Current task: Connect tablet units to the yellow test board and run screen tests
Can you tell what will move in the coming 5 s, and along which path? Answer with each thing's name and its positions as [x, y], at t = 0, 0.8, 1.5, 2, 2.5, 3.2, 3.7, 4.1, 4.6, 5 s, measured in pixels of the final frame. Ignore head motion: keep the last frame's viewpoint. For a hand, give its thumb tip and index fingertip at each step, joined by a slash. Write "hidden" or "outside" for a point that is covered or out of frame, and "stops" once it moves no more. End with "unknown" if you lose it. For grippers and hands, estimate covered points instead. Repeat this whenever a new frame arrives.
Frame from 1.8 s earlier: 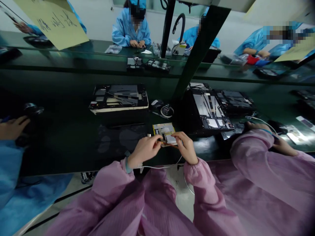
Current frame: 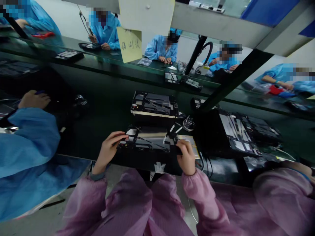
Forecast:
black tablet screen unit: [150, 140] [145, 149] [169, 72] [133, 85] stops
black tablet screen unit: [154, 104] [154, 104] [154, 104] [156, 103] [153, 120] [149, 139] [146, 138] [149, 138] [149, 141] [150, 141]
left hand: [121, 140]/[126, 137] [126, 148]/[122, 140] [130, 109]/[129, 105] [136, 107]/[133, 103] [125, 131]/[122, 120] [139, 146]/[139, 135] [159, 152]/[162, 140] [130, 149]/[130, 141] [125, 149]/[128, 144] [130, 129]/[130, 127]
right hand: [182, 152]/[174, 145] [163, 163]/[168, 151] [185, 81]/[186, 82] [179, 96]/[178, 102] [183, 129]/[184, 120] [160, 147]/[159, 137] [160, 145]/[156, 137] [171, 145]/[167, 143] [177, 143]/[171, 146] unknown

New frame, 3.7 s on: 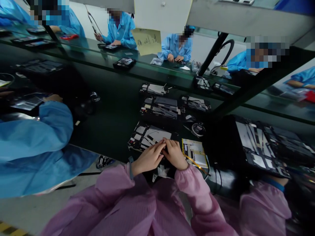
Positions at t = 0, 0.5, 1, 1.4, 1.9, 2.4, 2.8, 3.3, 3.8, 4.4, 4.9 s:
black tablet screen unit: [152, 140] [154, 141] [154, 143] [155, 144] [154, 148] [153, 145] [153, 145] [153, 143] [148, 152] [148, 147] [148, 147]
left hand: [163, 156]/[168, 144] [134, 149]/[135, 141] [130, 148]/[133, 144] [136, 130]/[136, 128] [138, 145]/[137, 131] [138, 156]/[140, 143] [138, 155]/[139, 143] [139, 152]/[137, 140] [132, 165]/[127, 149] [187, 156]/[188, 154] [184, 153]/[184, 153]
right hand: [165, 149]/[162, 140] [176, 151]/[172, 148] [183, 149]/[177, 152] unknown

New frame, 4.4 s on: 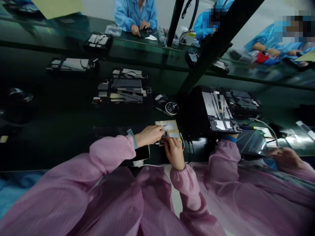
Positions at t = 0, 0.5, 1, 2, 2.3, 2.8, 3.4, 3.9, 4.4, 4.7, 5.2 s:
left hand: [161, 136]/[162, 134] [157, 134]/[158, 134] [155, 133]/[155, 134] [154, 133]/[155, 134] [156, 133]/[156, 134] [156, 134]/[156, 133] [167, 153]/[168, 153] [165, 151]/[166, 153] [154, 141]/[155, 142] stops
right hand: [166, 141]/[164, 139] [169, 139]/[166, 137] [164, 136]/[161, 135] [164, 137]/[161, 135] [163, 137]/[160, 134] [159, 137]/[157, 136] [177, 153]/[173, 149] [170, 146]/[165, 148] [158, 140]/[155, 142] stops

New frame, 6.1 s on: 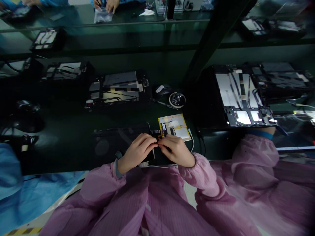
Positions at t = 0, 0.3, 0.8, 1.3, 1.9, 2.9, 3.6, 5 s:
black tablet screen unit: [122, 141] [122, 141] [122, 141] [122, 141] [122, 141] [122, 141] [125, 144] [124, 133]
yellow test board with orange flex cable: [174, 128] [174, 129] [174, 128] [175, 128] [175, 128] [175, 128] [172, 129] [167, 130]
left hand: [156, 145]/[157, 143] [156, 144]/[157, 144] [155, 144]/[157, 143] [155, 144]/[157, 144] [155, 145]/[157, 145] [155, 145]/[157, 146] [99, 151]/[96, 144] [79, 133]/[95, 135]
right hand: [160, 144]/[158, 147] [160, 145]/[157, 146] [159, 145]/[157, 146] [160, 144]/[158, 146] [160, 145]/[158, 147] [163, 145]/[161, 146] [175, 124]/[171, 120] [133, 152]/[127, 144]

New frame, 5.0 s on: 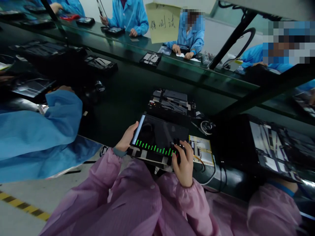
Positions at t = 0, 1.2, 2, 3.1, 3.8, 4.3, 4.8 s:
clear protective film: hidden hidden hidden [167, 174] [172, 161] [175, 151] [171, 147]
right hand: [174, 155]/[173, 146] [165, 135]/[162, 126] [158, 122]/[155, 115] [176, 191]/[174, 195] unknown

